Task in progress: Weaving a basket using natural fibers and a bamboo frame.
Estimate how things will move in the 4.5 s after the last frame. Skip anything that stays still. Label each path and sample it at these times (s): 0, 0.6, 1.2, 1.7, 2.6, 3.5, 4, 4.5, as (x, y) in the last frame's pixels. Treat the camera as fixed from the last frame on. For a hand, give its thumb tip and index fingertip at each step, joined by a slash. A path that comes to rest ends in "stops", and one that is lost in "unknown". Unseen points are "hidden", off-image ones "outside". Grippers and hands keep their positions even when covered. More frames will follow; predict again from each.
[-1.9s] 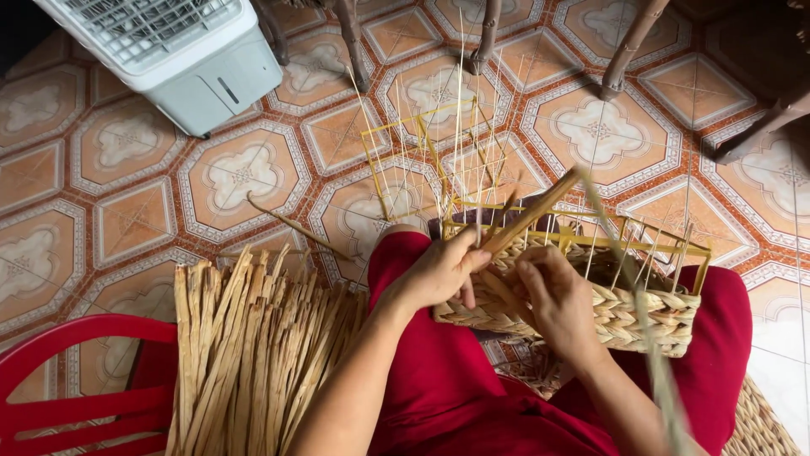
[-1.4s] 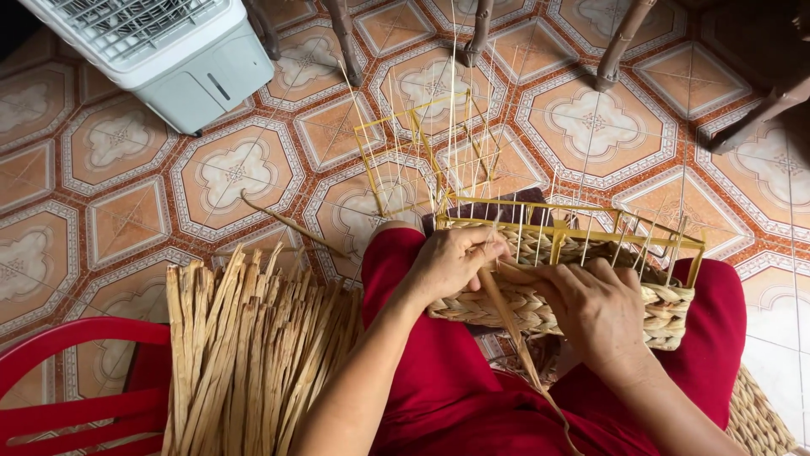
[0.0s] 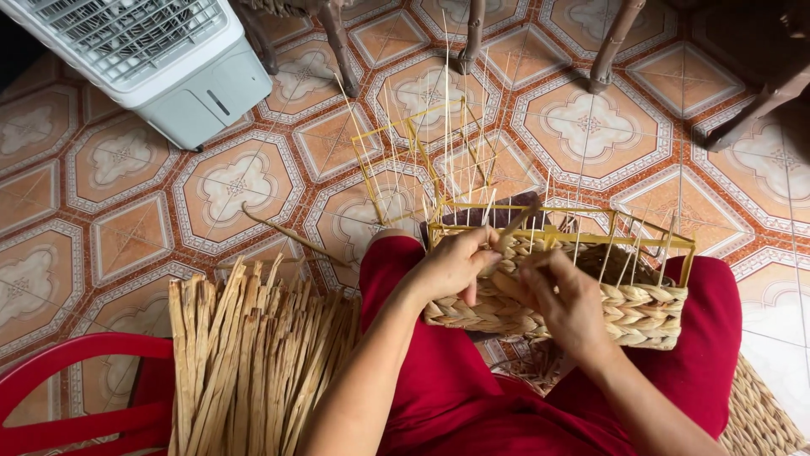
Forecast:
dried fiber weaving strand: (516, 228) (560, 328) (614, 301) (520, 273) (566, 345) (656, 338) (669, 354) (616, 347)
left hand: (499, 254)/(502, 254) (475, 242)/(488, 233) (540, 284)/(537, 267) (511, 256)/(518, 256) (483, 238)/(513, 239) (535, 291)/(526, 287) (527, 258)/(530, 249) (518, 275)/(527, 262)
right hand: (526, 275)/(524, 268) (573, 289)/(600, 270) (566, 285)/(557, 264) (547, 276)/(542, 270) (561, 291)/(585, 297) (545, 271)/(549, 253) (560, 258)/(558, 241) (583, 264)/(577, 261)

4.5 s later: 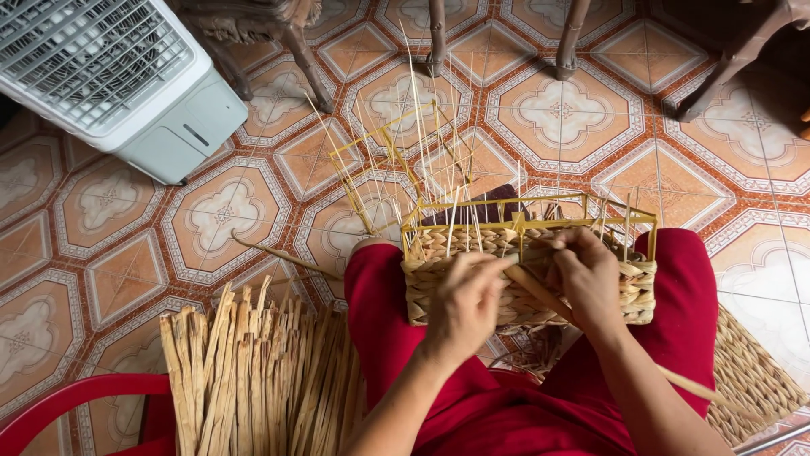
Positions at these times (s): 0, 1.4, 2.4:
dried fiber weaving strand: (595, 329) (553, 230) (668, 295)
left hand: (490, 270)/(497, 257) (518, 259)/(519, 257) (547, 273)/(553, 261)
right hand: (556, 251)/(550, 248) (546, 262)/(542, 251) (573, 273)/(563, 255)

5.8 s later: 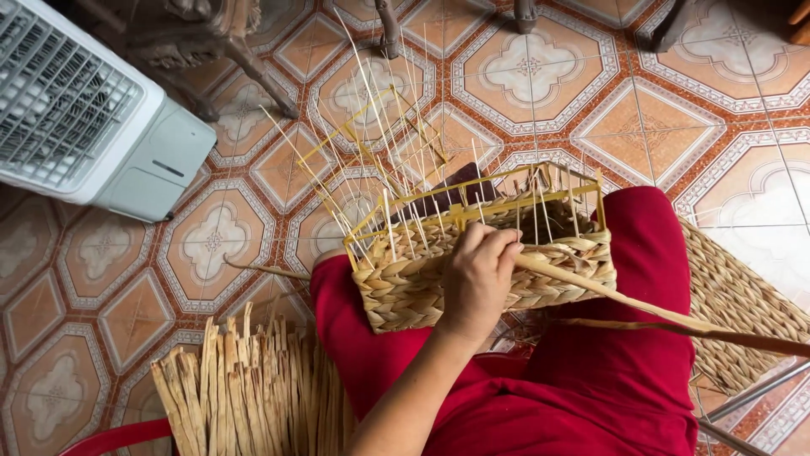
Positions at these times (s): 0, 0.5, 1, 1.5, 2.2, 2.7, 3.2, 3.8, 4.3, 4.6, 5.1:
dried fiber weaving strand: (614, 294) (622, 295) (621, 276) (617, 282) (635, 287) (600, 279) (594, 261) (621, 250) (641, 278) (632, 264) (611, 293)
long dried fiber strand: (658, 319) (757, 328) (634, 280) (605, 284) (585, 127) (713, 278) (667, 232) (636, 209) (681, 295) (658, 292) (708, 269)
left hand: (520, 244)/(513, 236) (516, 249)/(508, 247) (515, 272)/(507, 268) (515, 234)/(509, 224) (515, 244)/(518, 246) (514, 232)/(529, 216) (533, 238)/(536, 233) (538, 245)/(535, 242) (540, 250)/(543, 243) (534, 236)/(535, 232) (556, 245)/(566, 239)

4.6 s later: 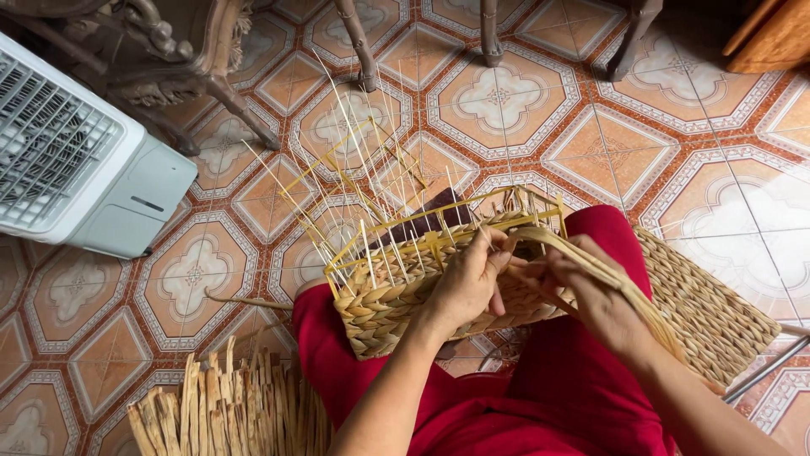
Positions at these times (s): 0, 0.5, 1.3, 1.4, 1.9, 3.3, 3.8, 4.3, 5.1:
dried fiber weaving strand: (601, 272) (582, 301) (573, 272) (578, 272) (576, 271) (582, 267) (579, 272) (586, 273) (615, 281)
long dried fiber strand: (626, 298) (668, 273) (677, 255) (676, 242) (563, 192) (610, 257) (580, 189) (613, 236) (617, 208)
left hand: (509, 251)/(510, 246) (530, 258)/(539, 252) (531, 257)/(532, 252) (546, 263)/(543, 259) (536, 244)/(531, 252) (560, 262)/(549, 269) (551, 246)/(552, 247) (533, 262)/(538, 248) (450, 266)/(456, 256)
right hand: (560, 253)/(549, 252) (569, 268)/(577, 233) (588, 281)/(579, 263) (581, 271)/(574, 247) (557, 261)/(558, 250) (572, 236)/(581, 221) (564, 235)/(550, 221) (587, 226)/(566, 221) (663, 214)/(648, 215)

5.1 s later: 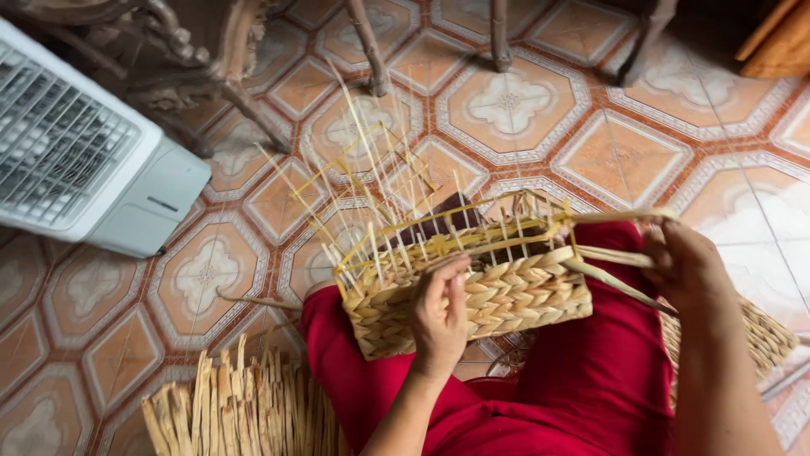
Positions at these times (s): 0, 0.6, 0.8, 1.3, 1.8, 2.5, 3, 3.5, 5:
partly woven basket with yellow frame: (462, 279) (459, 281) (461, 282) (456, 282) (461, 277) (491, 279) (487, 310) (485, 317) (495, 320)
dried fiber weaving strand: (620, 285) (620, 285) (620, 285) (594, 279) (600, 238) (454, 221) (473, 355) (404, 306) (477, 316)
long dried fiber strand: (626, 218) (631, 244) (676, 256) (642, 255) (680, 255) (542, 300) (593, 374) (507, 413) (552, 400)
left hand: (459, 271)/(465, 261) (454, 286)/(461, 279) (451, 288)/(459, 281) (559, 263)/(569, 251) (578, 234)/(573, 222) (376, 280)/(376, 270) (410, 331)/(399, 320) (393, 337)/(396, 336) (426, 326)/(427, 326)
right hand: (672, 225)/(657, 226) (687, 243)/(678, 255) (720, 257)/(717, 243) (613, 300)/(612, 280) (591, 230)/(590, 212) (621, 271)/(582, 245) (638, 316)/(630, 290) (431, 340)/(430, 323) (474, 340)/(466, 323)

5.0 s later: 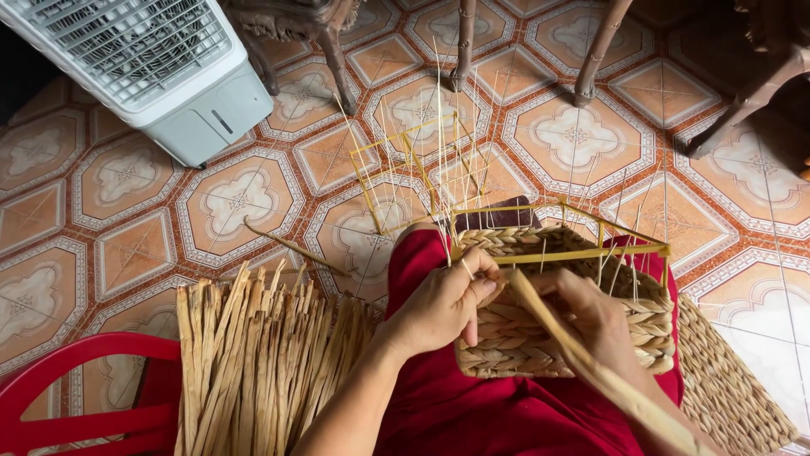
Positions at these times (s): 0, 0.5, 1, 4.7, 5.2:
dried fiber weaving strand: (532, 294) (562, 311) (561, 319) (578, 338) (578, 338)
long dried fiber strand: (601, 377) (605, 315) (609, 328) hidden hidden
flat dried fiber strip: hidden hidden hidden (202, 380) (643, 391)
left hand: (496, 283)/(495, 285) (513, 297)/(526, 288) (454, 274)/(468, 269) (180, 289)/(189, 289) (567, 392)/(554, 365)
right hand: (531, 311)/(527, 295) (587, 322)/(600, 287) (590, 346)/(605, 319) unknown

